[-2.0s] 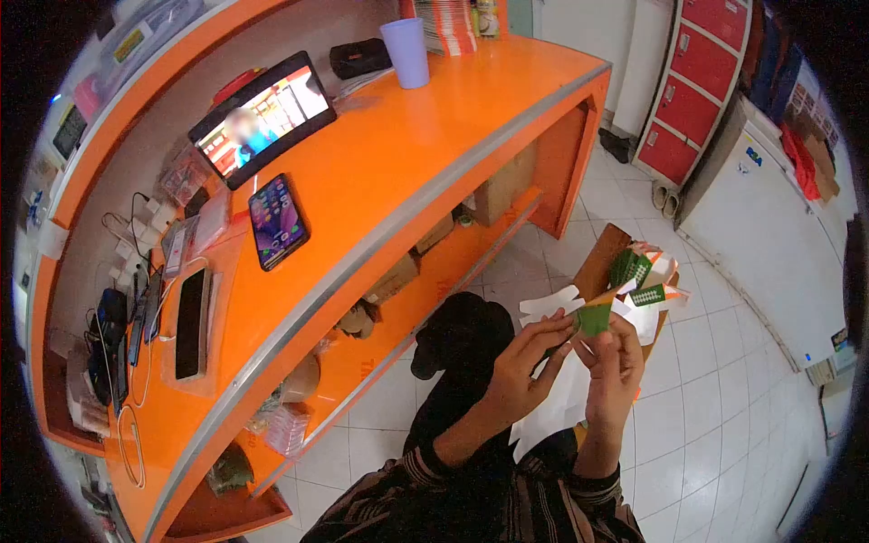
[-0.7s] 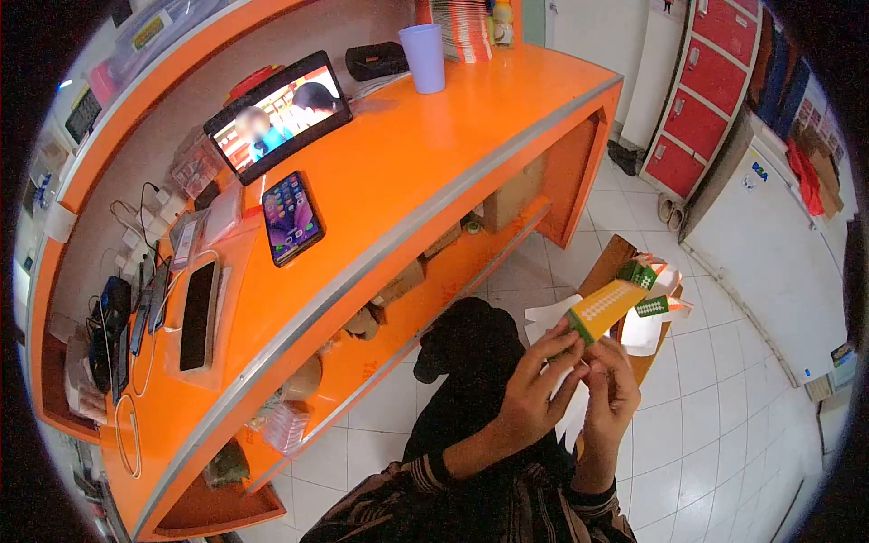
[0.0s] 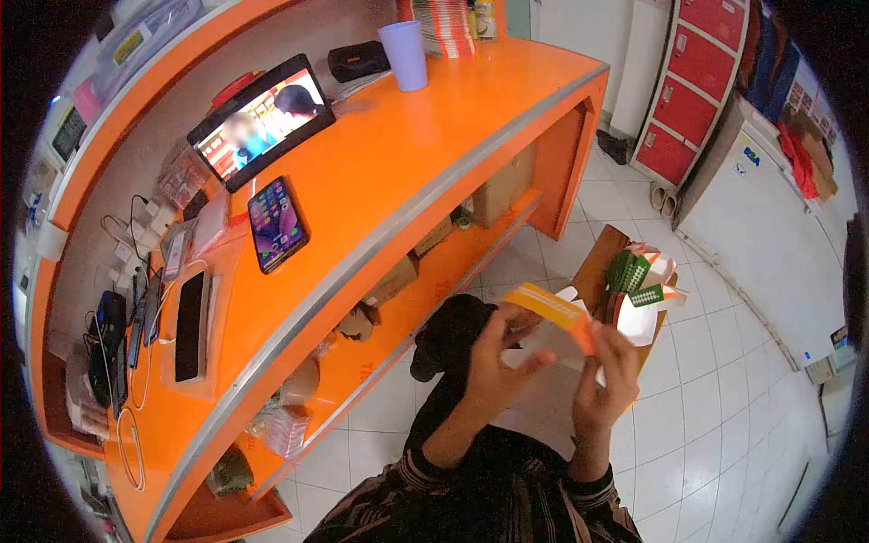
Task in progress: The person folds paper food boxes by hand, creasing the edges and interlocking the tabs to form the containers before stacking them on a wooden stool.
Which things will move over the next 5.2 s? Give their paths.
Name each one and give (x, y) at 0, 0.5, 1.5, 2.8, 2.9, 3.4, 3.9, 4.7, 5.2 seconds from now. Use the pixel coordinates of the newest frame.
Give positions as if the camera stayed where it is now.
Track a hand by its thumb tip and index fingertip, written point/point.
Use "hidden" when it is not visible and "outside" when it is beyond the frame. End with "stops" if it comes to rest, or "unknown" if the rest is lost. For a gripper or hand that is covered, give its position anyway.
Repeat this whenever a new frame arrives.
orange, green and white paper food box: (550, 364) (516, 339) (535, 364) (520, 364) (521, 363) (525, 318) (526, 372) (534, 370) (536, 395)
left hand: (551, 347)/(531, 313) (542, 342)/(533, 320) (517, 351)/(515, 341) (563, 365)/(561, 340) (564, 363)/(560, 336) (522, 371)/(527, 359) (552, 384)/(542, 336) (556, 349)/(535, 311) (553, 377)/(548, 362)
right hand: (594, 349)/(597, 326) (555, 355)/(558, 348) (587, 352)/(592, 351) (578, 364)/(574, 355) (576, 364)/(574, 352) (617, 336)/(607, 312) (570, 364)/(574, 345) (582, 366)/(581, 357) (572, 364)/(574, 360)

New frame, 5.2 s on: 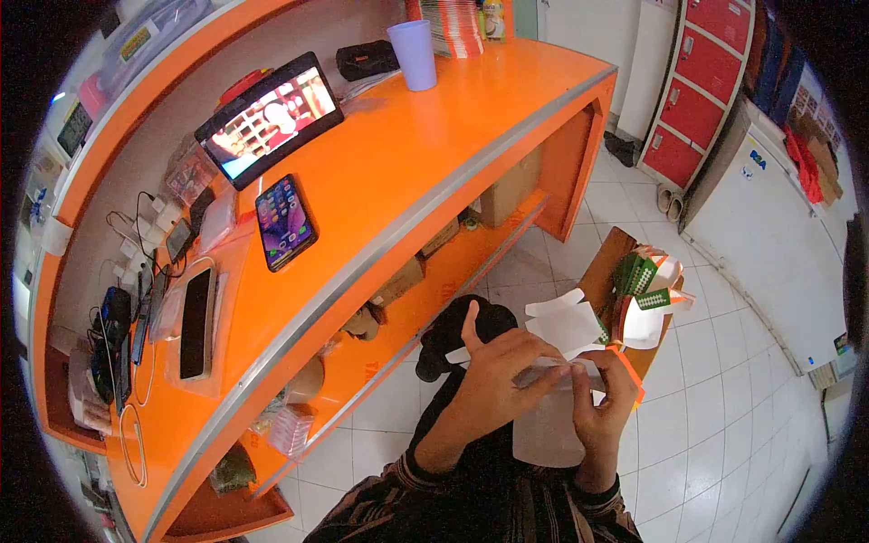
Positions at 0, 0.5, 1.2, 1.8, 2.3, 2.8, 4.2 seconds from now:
orange, green and white paper food box: (543, 396) (545, 401) (547, 405) (545, 406) (540, 407) (546, 410) (568, 356)
left hand: (560, 379)/(555, 363) (560, 371)/(551, 350) (556, 381)/(554, 362) (554, 379)/(556, 369) (557, 373)/(559, 365) (556, 387)/(557, 379) (557, 355)/(545, 334)
right hand: (579, 366)/(582, 362) (574, 372)/(577, 365) (572, 380)/(575, 375) (572, 375)/(572, 369) (575, 369)/(579, 366) (573, 383)/(573, 376) (599, 363)/(604, 359)

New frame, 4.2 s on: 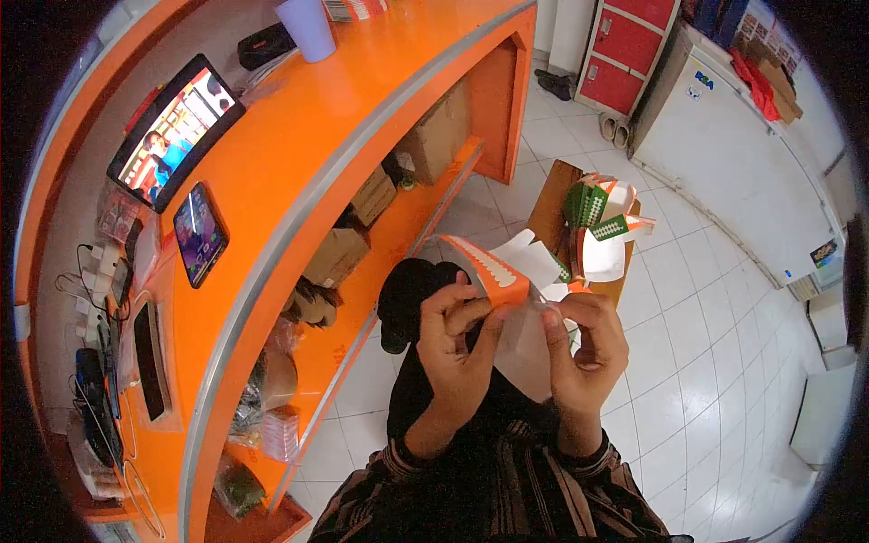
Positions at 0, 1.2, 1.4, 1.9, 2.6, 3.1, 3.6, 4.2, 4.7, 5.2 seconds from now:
orange, green and white paper food box: (513, 312) (500, 306) (489, 326) (469, 364) (467, 367) (477, 367) (499, 363) stops
left hand: (501, 312)/(481, 291) (523, 345)/(513, 320) (490, 327)/(410, 283) (473, 322)/(452, 300) (468, 311)/(455, 291) (477, 318)/(469, 293) (489, 310)/(486, 298) (487, 308)/(484, 300) (482, 312)/(482, 304) (478, 319)/(480, 313)
right hand: (551, 314)/(557, 308) (536, 338)/(542, 322) (546, 341)/(551, 331) (524, 321)/(518, 301) (501, 310)/(500, 298) (502, 316)/(504, 301) (510, 310)/(512, 299) (508, 316)/(508, 299) (505, 318)/(510, 303) (498, 322)/(500, 316)

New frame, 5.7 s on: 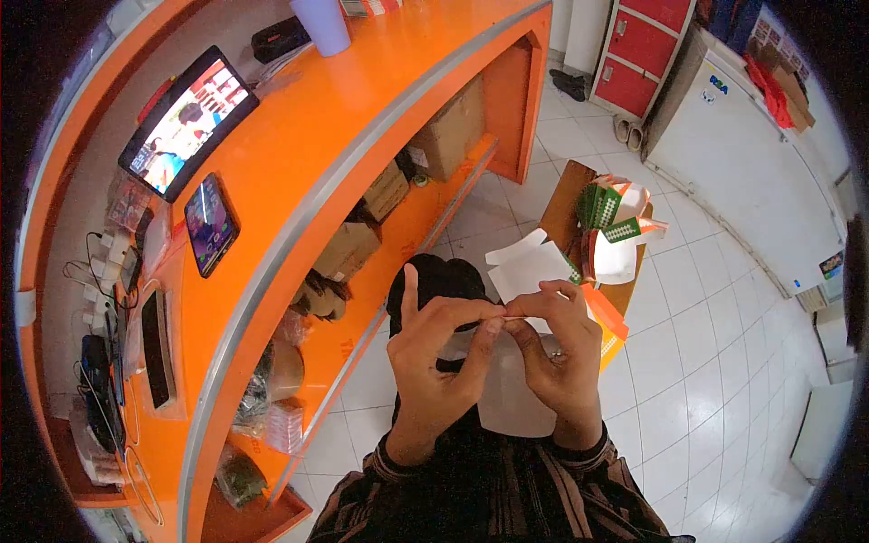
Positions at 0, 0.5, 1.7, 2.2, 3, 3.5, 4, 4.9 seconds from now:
orange, green and white paper food box: (505, 367) (500, 350) (484, 305) (476, 296) (509, 300) (491, 360) (493, 309) (561, 276)
left hand: (493, 320)/(493, 316) (498, 335)/(476, 322) (510, 318)/(502, 298) (504, 319)/(500, 289) (516, 332)/(513, 312) (474, 287)/(478, 283) (408, 239)/(382, 226) (517, 313)/(516, 301)
right hand: (512, 320)/(513, 312) (521, 319)/(521, 305) (532, 318)/(553, 279) (523, 322)/(548, 288) (527, 298)/(536, 282) (522, 352)/(519, 342) (549, 304)/(549, 301) (539, 303)/(547, 295)

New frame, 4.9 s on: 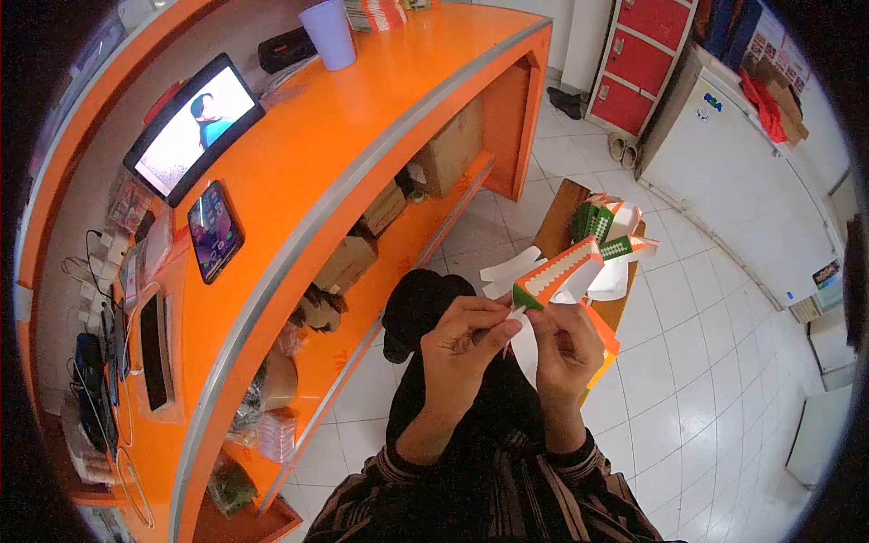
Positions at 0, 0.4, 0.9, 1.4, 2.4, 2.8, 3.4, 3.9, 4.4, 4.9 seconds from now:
orange, green and white paper food box: (554, 292) (550, 291) (550, 285) (555, 302) (607, 287) (653, 297) (617, 263) (602, 231) (602, 231) (619, 223)
left hand: (512, 326)/(511, 315) (511, 324)/(511, 311) (519, 329)/(518, 315) (528, 331)/(522, 308) (591, 268)/(577, 265) (625, 246)/(620, 227) (604, 236)/(596, 233) (586, 228)/(567, 239) (588, 234)/(576, 238) (598, 238)/(590, 223)
right hand: (532, 317)/(541, 309) (531, 318)/(536, 311) (542, 319)/(541, 310) (529, 329)/(537, 313) (619, 328)/(622, 321) (644, 301)/(651, 290) (615, 277)/(620, 270) (615, 278)/(627, 248) (613, 250)/(620, 242) (625, 226)/(628, 223)

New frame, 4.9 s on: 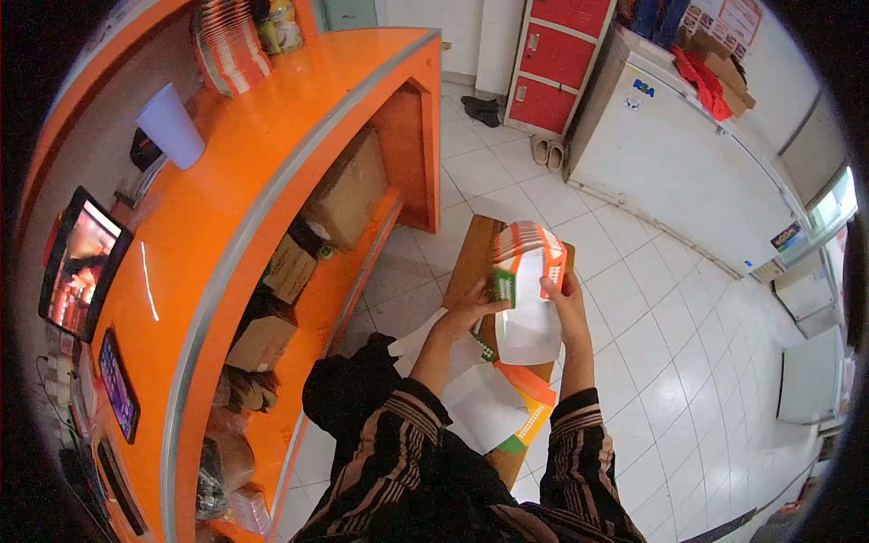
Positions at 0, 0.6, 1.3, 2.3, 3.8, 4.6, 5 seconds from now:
orange, green and white paper food box: (528, 292) (459, 342) (468, 358) (505, 306) (501, 331) stops
stack of folded paper food boxes: (527, 271) (455, 305) (469, 337) (500, 304) (481, 330) stops
flat unfolded paper box blank: (472, 387) (472, 387) (472, 387) (472, 387) (464, 385) (479, 365) (464, 394)
left hand: (509, 301)/(501, 275) (426, 292)/(437, 276) (439, 280)/(452, 288) (459, 281)/(443, 299) (387, 377)/(401, 370) unknown
right hand: (542, 280)/(548, 268) (471, 345)/(494, 328) (468, 334)/(500, 304) (544, 323)/(549, 312) (511, 385)/(517, 367) (506, 384)/(523, 367) (512, 415)/(515, 391)

